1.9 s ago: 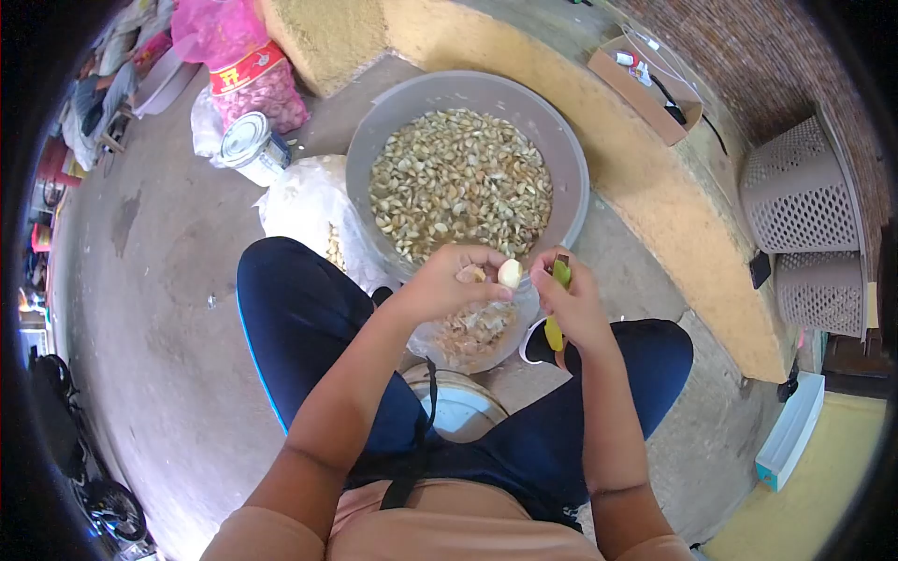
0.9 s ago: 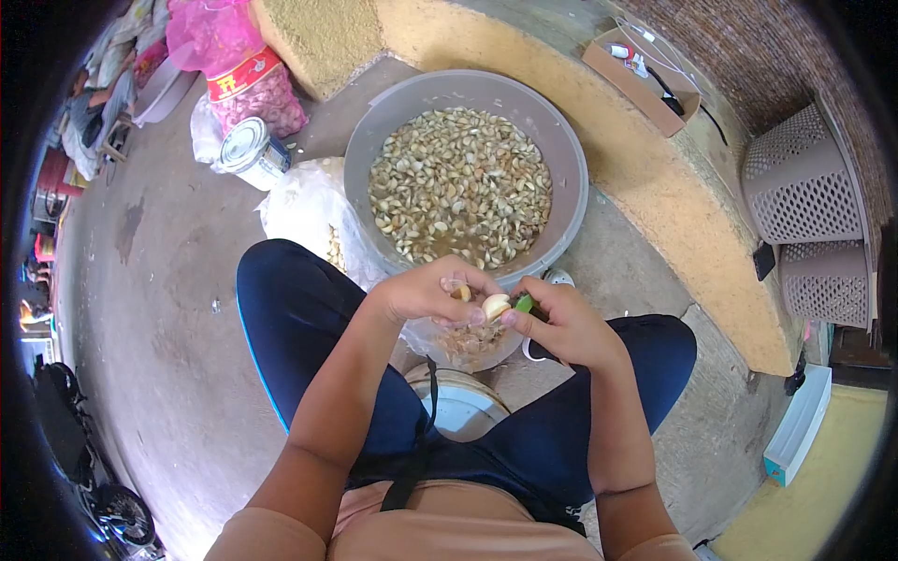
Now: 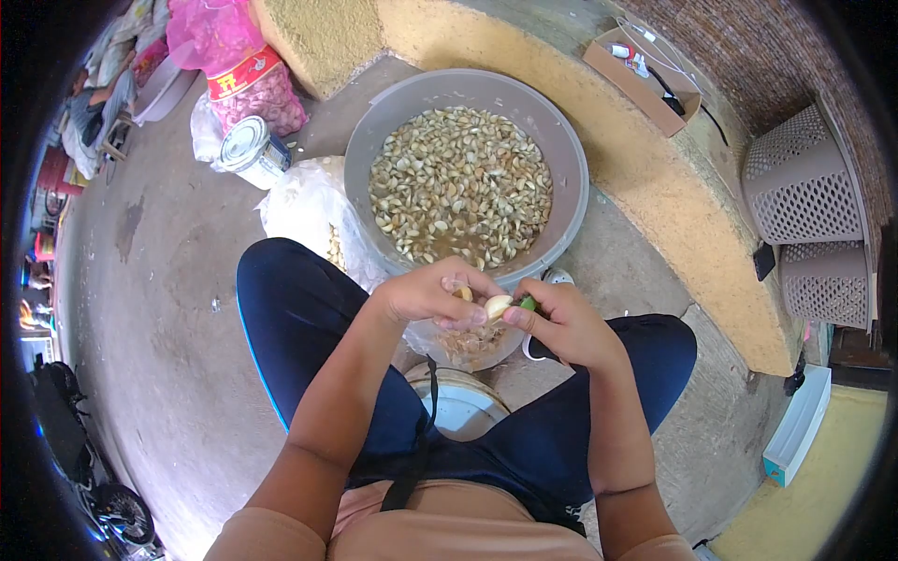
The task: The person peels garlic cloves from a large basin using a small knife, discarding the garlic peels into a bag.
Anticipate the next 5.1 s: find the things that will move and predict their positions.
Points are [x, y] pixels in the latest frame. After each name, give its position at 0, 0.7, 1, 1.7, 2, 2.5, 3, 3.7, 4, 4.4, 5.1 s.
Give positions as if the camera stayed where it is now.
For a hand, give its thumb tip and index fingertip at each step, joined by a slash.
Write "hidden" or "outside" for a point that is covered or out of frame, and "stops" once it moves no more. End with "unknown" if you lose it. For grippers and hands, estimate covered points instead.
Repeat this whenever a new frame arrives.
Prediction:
yellow-green utility knife: [530, 306] [536, 291] [545, 288] [509, 305] [492, 323] [490, 326] [498, 306] [488, 318] [490, 313] [537, 319] [536, 294]
large garlic clove: [497, 306] [496, 282] [500, 267] [484, 255] [393, 233] hidden hidden hidden hidden hidden hidden
garlic clove: hidden hidden hidden hidden hidden hidden hidden hidden hidden [475, 290] [504, 276]
left hand: [481, 319]/[505, 313] [476, 283]/[504, 288] [489, 277]/[511, 268] [486, 267]/[490, 259] [396, 250]/[385, 236] [318, 238]/[305, 236] [473, 313]/[474, 285] [457, 281]/[472, 278] [476, 275]/[483, 270] [478, 275]/[491, 273] [499, 277]/[491, 267]
right hand: [506, 317]/[518, 316] [514, 300]/[522, 292] [509, 291]/[525, 270] [502, 319]/[506, 301] [493, 338]/[498, 326] [489, 337]/[492, 320] [470, 306]/[473, 289] [488, 333]/[493, 318] [488, 327]/[491, 309] [510, 285]/[509, 277] [507, 286]/[518, 270]

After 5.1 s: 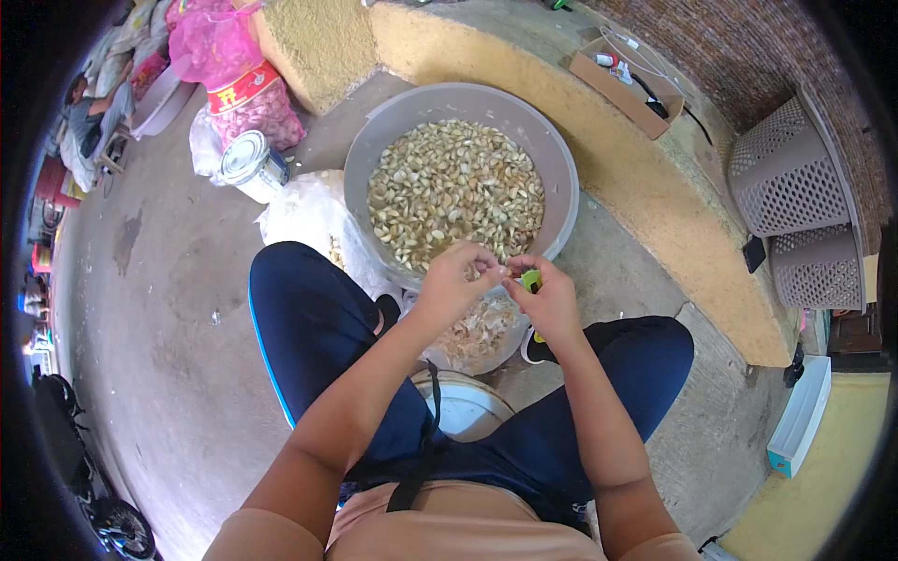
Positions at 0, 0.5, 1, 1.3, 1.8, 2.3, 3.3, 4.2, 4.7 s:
yellow-green utility knife: [533, 288] [532, 287] [531, 307] [528, 307] [525, 309] [529, 307] [525, 309] [516, 310] [518, 313]
garlic clove: [502, 271] [501, 274] [501, 270] [504, 270] [507, 263] [504, 266] [503, 276] [490, 287] hidden
left hand: [499, 272]/[490, 263] [495, 274]/[493, 271] [491, 264]/[488, 260] [491, 265]/[486, 262] [499, 276]/[494, 267] [489, 274]/[487, 279] [467, 258]/[461, 256] [432, 309]/[429, 298] [463, 334]/[456, 333]
right hand: [506, 280]/[515, 266] [505, 283]/[512, 273] [501, 282]/[506, 271] [502, 281]/[503, 271] [510, 270]/[509, 261] [511, 270]/[506, 263] [498, 290]/[494, 275] [488, 301]/[488, 284] [492, 300]/[500, 296]

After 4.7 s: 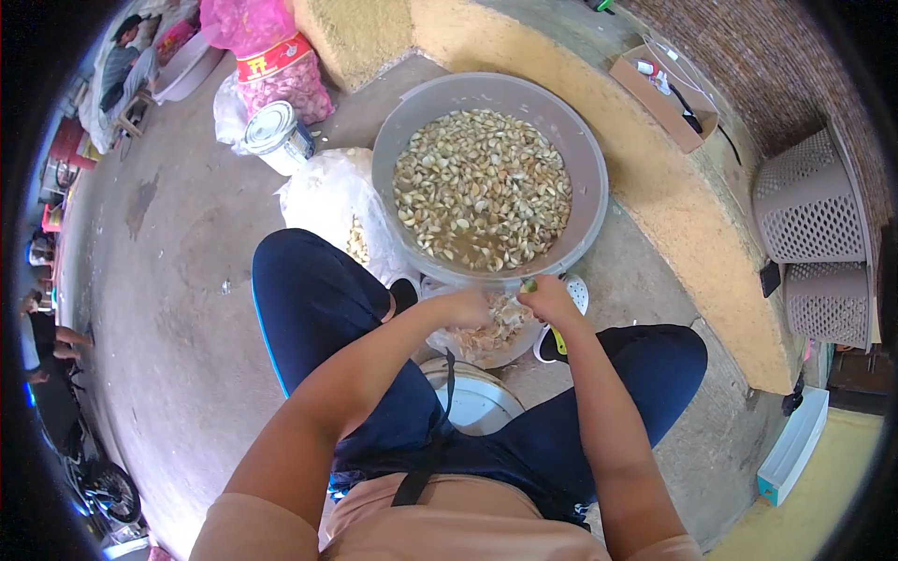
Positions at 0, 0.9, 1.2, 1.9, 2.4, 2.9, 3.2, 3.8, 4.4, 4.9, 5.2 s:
yellow-green utility knife: [542, 311] [546, 281] [553, 304] [563, 314] [558, 308] [571, 287] [558, 286] [535, 301] [550, 316] [554, 297] [552, 297]
garlic clove: hidden [493, 270] [524, 277] [535, 279] [539, 276] [537, 267] [533, 258] [512, 247] [523, 262] [529, 273] [530, 275]
left hand: [486, 327]/[478, 326] [493, 273]/[494, 258] [514, 279]/[518, 262] [526, 278]/[529, 284] [527, 273]/[532, 282] [526, 264]/[533, 272] [522, 258]/[530, 268] [505, 246]/[517, 262] [513, 256]/[510, 279] [527, 272]/[519, 268] [522, 269]/[519, 266]
right hand: [516, 296]/[525, 292] [520, 259]/[528, 245] [527, 292]/[536, 275] [547, 279]/[542, 276] [538, 285]/[539, 272] [547, 278]/[551, 261] [543, 282]/[549, 270] [522, 309]/[532, 304] [534, 278]/[527, 268] [530, 285]/[531, 267] [528, 285]/[531, 267]

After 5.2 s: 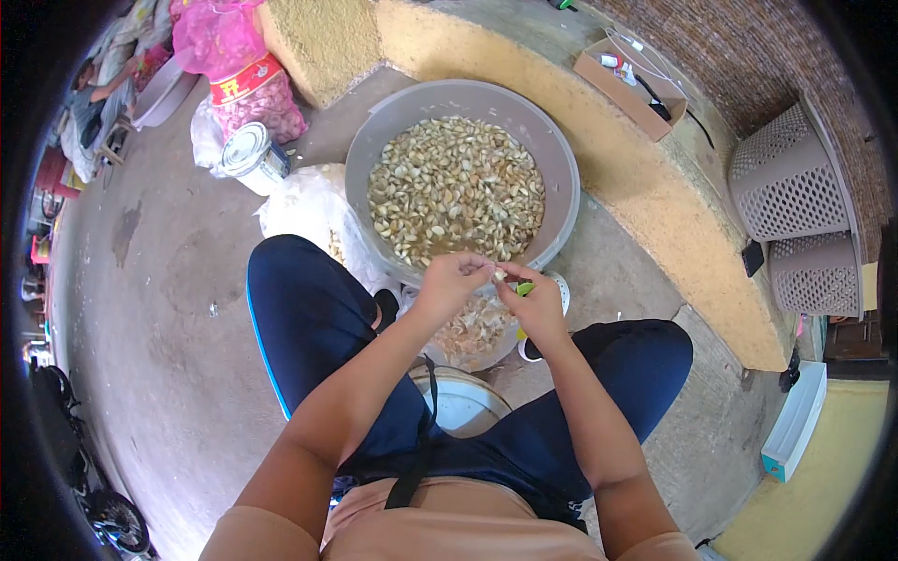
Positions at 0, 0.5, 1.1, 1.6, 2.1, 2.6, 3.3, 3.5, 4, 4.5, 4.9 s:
yellow-green utility knife: [523, 295] [520, 294] [512, 317] [514, 315] [508, 318] [505, 316] [508, 320] [510, 329] [525, 325] [507, 279] [370, 218]
garlic clove: [500, 275] [496, 275] [495, 274] [506, 267] [505, 269] [511, 264] [500, 275] [495, 283] [501, 281] [406, 252] [334, 231]
left hand: [491, 270]/[488, 267] [483, 270]/[487, 274] [487, 272]/[492, 280] [498, 273]/[494, 282] [498, 280]/[494, 285] [500, 278]/[500, 285] [489, 281]/[481, 284] [485, 276]/[477, 277] [470, 282]/[463, 282] [460, 327]/[456, 319] [465, 318]/[475, 306]
right hand: [498, 285]/[500, 267] [497, 288]/[500, 271] [499, 281]/[492, 275] [509, 273]/[503, 268] [509, 273]/[502, 266] [519, 264]/[507, 255] [505, 274]/[499, 275] [502, 277]/[494, 277] [504, 286]/[503, 276] [492, 282]/[505, 272] [359, 225]/[367, 208]

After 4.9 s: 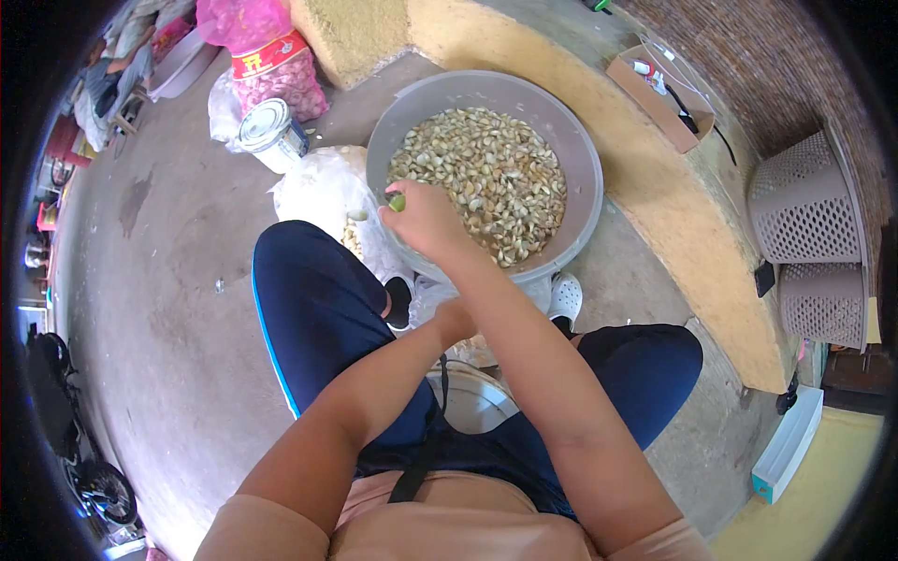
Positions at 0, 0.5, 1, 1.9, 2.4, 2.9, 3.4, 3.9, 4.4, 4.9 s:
yellow-green utility knife: [397, 205] [565, 291] [556, 340] [552, 347] [553, 339] [564, 303] [558, 325] [560, 309] [564, 315] [543, 327]
slender garlic clove: hidden [498, 309] [532, 297] [532, 294] [528, 293] [527, 288] [522, 289] [523, 286] [523, 296] [507, 292]
left hand: [480, 314]/[491, 303] [508, 304]/[516, 300] [527, 291]/[531, 282] [525, 292]/[525, 287] [502, 313]/[500, 306] [522, 294]/[527, 280] [519, 298]/[526, 271] [522, 292]/[520, 273] [521, 306]/[527, 281] [503, 301]/[510, 268]
right hand: [385, 211]/[394, 195] [529, 255]/[536, 250] [535, 304]/[540, 296] [545, 295]/[540, 297] [542, 294]/[539, 294] [540, 294]/[545, 291] [533, 299]/[536, 291] [539, 300]/[542, 291] [549, 286]/[547, 286] [517, 299]/[517, 291]

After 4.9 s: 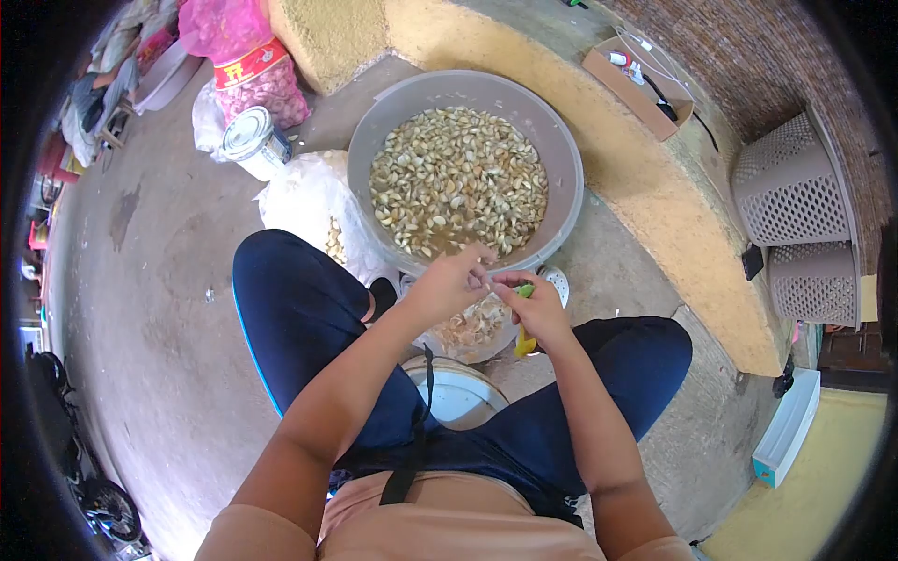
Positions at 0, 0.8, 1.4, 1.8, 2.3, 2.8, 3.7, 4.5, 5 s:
yellow-green utility knife: [525, 317] [527, 318] [528, 330] [529, 335] [537, 322] [524, 298] [514, 307] [505, 295] [505, 309]
slender garlic clove: [487, 283] [484, 286] [486, 310] [488, 325] [484, 288] [479, 268] [484, 274] [480, 278] [471, 262]
left hand: [483, 293]/[488, 260] [483, 290]/[488, 268] [481, 314]/[492, 292] [483, 330]/[499, 305] [482, 301]/[491, 277] [475, 277]/[479, 261] [479, 279]/[481, 266] [484, 281]/[482, 272] [471, 266]/[467, 253]
right hand: [497, 290]/[497, 283] [496, 296]/[500, 293] [499, 320]/[499, 317] [503, 313]/[502, 311] [514, 290]/[514, 290] [507, 305]/[521, 298] [481, 292]/[498, 290] [481, 283]/[493, 291] [488, 314]/[511, 310]

